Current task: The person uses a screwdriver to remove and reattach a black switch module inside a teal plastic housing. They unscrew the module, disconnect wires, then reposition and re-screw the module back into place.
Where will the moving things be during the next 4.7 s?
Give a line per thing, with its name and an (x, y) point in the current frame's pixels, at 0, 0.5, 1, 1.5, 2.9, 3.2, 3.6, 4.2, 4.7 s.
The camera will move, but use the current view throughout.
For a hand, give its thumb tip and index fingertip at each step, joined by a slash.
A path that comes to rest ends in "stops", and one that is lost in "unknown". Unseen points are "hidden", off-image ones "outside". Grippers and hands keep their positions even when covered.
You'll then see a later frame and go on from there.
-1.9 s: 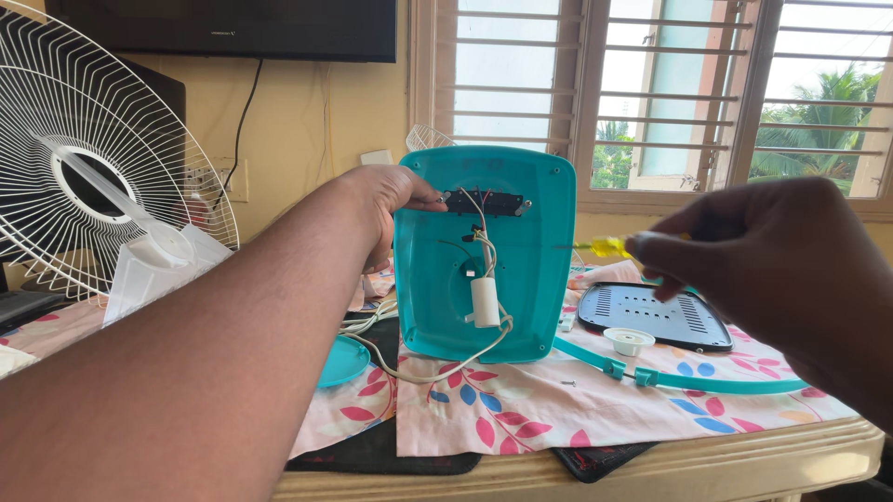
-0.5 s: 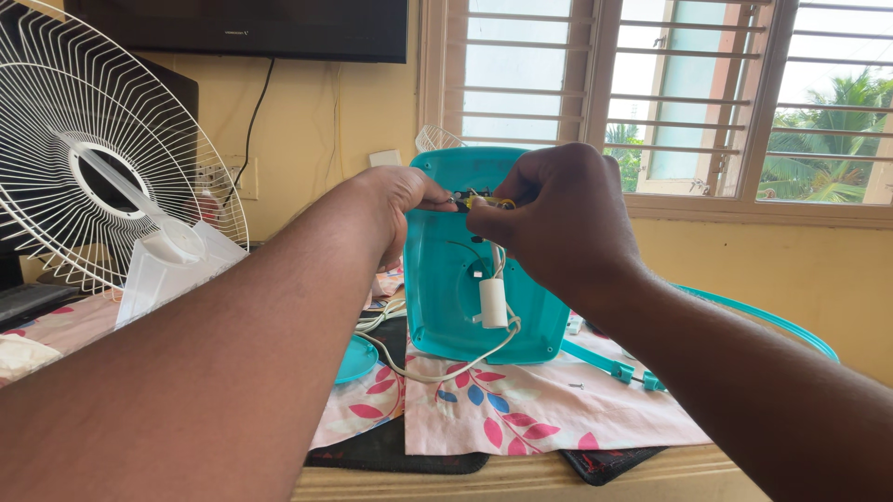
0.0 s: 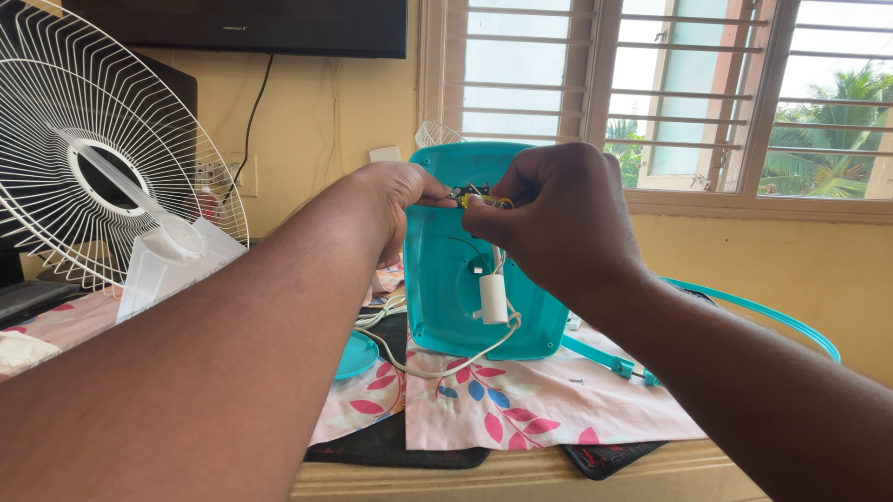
yellow-handled screwdriver: (480, 202) (479, 200) (469, 216) (460, 229) (470, 221) (477, 218) (481, 226) (484, 225) (495, 227)
right hand: (473, 216)/(499, 217) (468, 213)/(497, 214) (453, 184)/(469, 172) (457, 206)/(439, 217) (474, 204)/(453, 210) (472, 198)/(461, 214) (487, 215)/(464, 221) (491, 207)/(468, 216) (492, 204)/(476, 216)

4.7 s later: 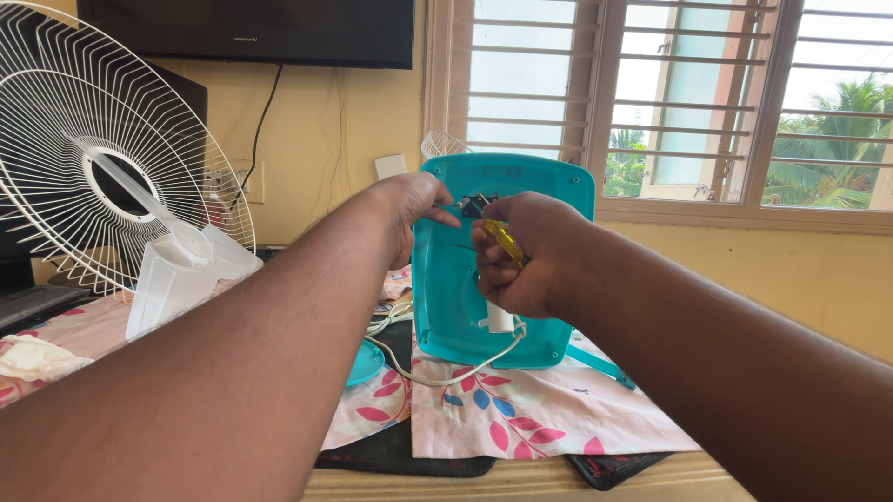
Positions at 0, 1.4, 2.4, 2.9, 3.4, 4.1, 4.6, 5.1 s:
yellow-handled screwdriver: (500, 236) (608, 206) (587, 204) (576, 209) (558, 216) (561, 222) (585, 242) (578, 241)
black switch module: (481, 206) (513, 208) stops
left hand: (450, 195)/(460, 219) (515, 238)/(508, 192) (508, 230)/(510, 196) stops
right hand: (496, 213)/(481, 225) (595, 220)/(604, 197) (571, 218)/(573, 197) (580, 184)/(598, 199) (566, 217)/(576, 201) (566, 225)/(587, 215) (560, 226)/(578, 238) (588, 232)/(571, 237)

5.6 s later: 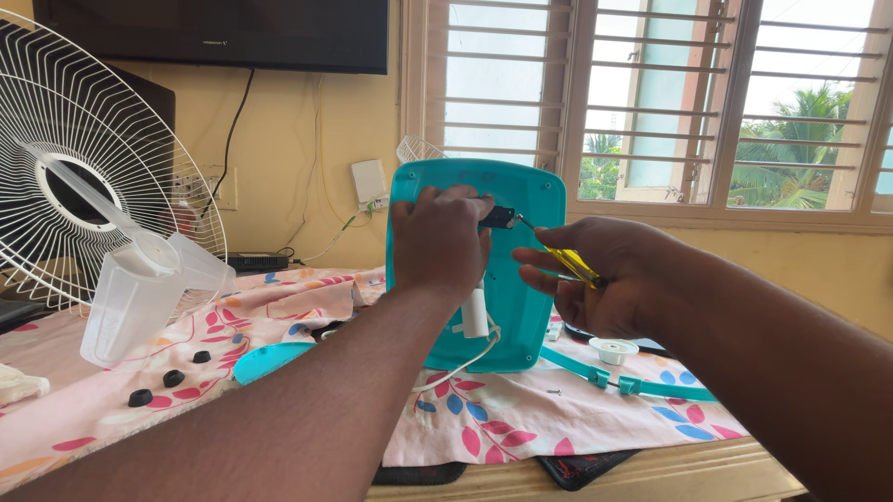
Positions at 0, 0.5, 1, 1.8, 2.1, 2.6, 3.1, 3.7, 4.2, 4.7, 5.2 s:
yellow-handled screwdriver: (562, 255) (547, 237) (558, 252) (543, 214) (553, 242) (556, 241) (558, 249) (555, 242) (566, 244) (563, 247) (578, 214)
black switch module: (495, 216) (496, 216) (498, 214) (496, 215) (498, 217) (498, 217) (498, 217) (496, 218) (495, 216) (490, 213) (472, 212)
left hand: (485, 232)/(488, 202) (488, 234)/(491, 201) (489, 237)/(491, 202) (488, 234)/(489, 201) (487, 233)/(490, 202) (488, 231)/(491, 202) (487, 234)/(489, 203) (486, 234)/(489, 204) (486, 233)/(488, 204) (483, 218)/(473, 184) (452, 222)/(424, 216)
right hand: (551, 233)/(537, 252) (528, 210)/(536, 235) (553, 225)/(529, 239) (544, 225)/(554, 230) (540, 233)/(548, 242) (563, 232)/(547, 239) (559, 234)/(545, 249) (554, 228)/(553, 238) (555, 208)/(547, 242) (566, 227)/(562, 243) (579, 222)/(587, 204)

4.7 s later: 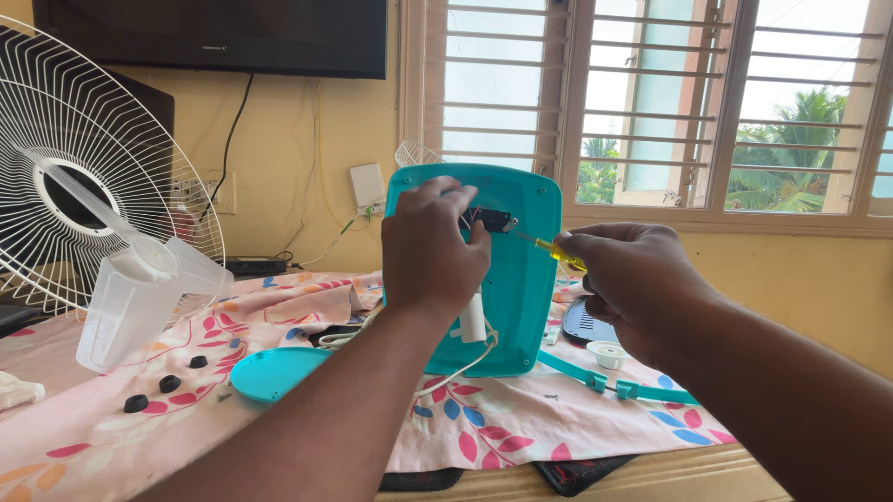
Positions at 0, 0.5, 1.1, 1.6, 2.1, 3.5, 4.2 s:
yellow-handled screwdriver: (558, 252) (573, 220) (555, 209) (551, 217) (546, 214) (563, 212) (560, 216)
left hand: (479, 224)/(468, 190) (448, 228)/(420, 222) (459, 226)/(434, 235) (457, 228)/(433, 236) (458, 228)/(435, 236) (455, 232)/(437, 237) (446, 216)/(433, 213)
right hand: (562, 233)/(558, 249) (573, 228)/(582, 210) (548, 218)/(556, 200) (547, 229)/(551, 206) (537, 231)/(539, 208) (543, 220)/(557, 200) (552, 232)/(553, 205)

